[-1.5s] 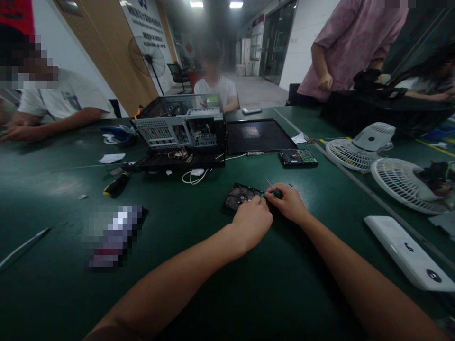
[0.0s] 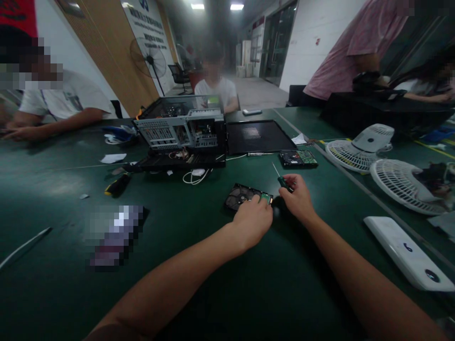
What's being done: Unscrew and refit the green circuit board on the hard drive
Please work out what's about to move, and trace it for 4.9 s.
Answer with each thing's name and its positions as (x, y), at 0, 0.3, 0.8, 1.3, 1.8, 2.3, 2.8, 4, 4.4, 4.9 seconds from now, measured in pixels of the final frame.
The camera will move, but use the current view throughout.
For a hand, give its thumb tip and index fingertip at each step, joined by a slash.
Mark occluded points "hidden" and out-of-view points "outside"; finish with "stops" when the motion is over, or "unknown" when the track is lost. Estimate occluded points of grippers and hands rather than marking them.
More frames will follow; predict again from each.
green-handled screwdriver: (282, 181) (283, 183) (294, 178) (293, 176) (289, 180) (284, 182) (285, 182) (277, 184) stops
left hand: (263, 214)/(267, 210) (265, 212)/(267, 207) (265, 217)/(265, 218) (265, 225)/(264, 221) (264, 233)/(264, 223) (261, 225)/(263, 222) (260, 222)/(263, 224) (272, 190)/(285, 176) (269, 189)/(285, 175) (267, 186)/(278, 173)
right hand: (279, 188)/(282, 177) (280, 184)/(285, 175) (291, 176)/(298, 169) (287, 180)/(301, 167) (284, 182)/(297, 160) (279, 185)/(289, 163) (279, 186)/(289, 163) (275, 188)/(281, 167) (280, 187)/(281, 168) (277, 189)/(275, 174)

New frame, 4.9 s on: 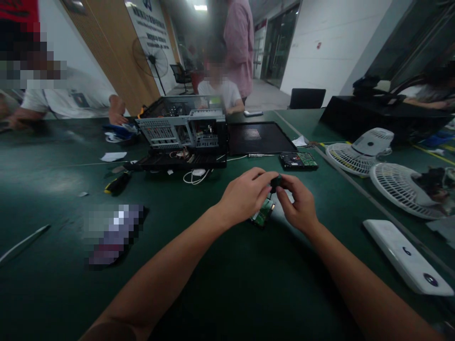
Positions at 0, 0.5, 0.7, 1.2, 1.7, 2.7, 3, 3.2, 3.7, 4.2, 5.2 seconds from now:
right hand: (278, 190)/(276, 174) (272, 194)/(269, 183) (272, 195)/(270, 181) (270, 194)/(269, 183) (269, 194)/(269, 183) (271, 193)/(270, 179) (272, 194)/(271, 179) (272, 193)/(272, 178) (272, 193)/(269, 181) (277, 190)/(272, 180) (269, 196)/(272, 184)

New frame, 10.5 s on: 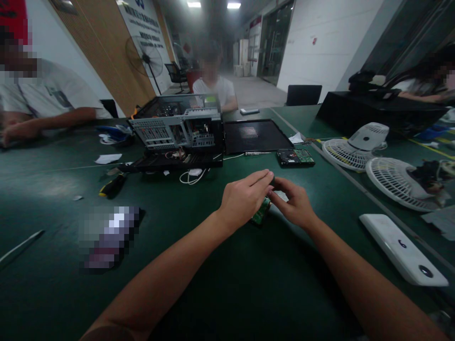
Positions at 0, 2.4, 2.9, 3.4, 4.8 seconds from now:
green-handled screwdriver: (272, 184) (280, 182) stops
right hand: (268, 193)/(266, 179) (270, 186)/(284, 162) (277, 184)/(288, 159) (277, 184)/(284, 164) (276, 184)/(287, 169)

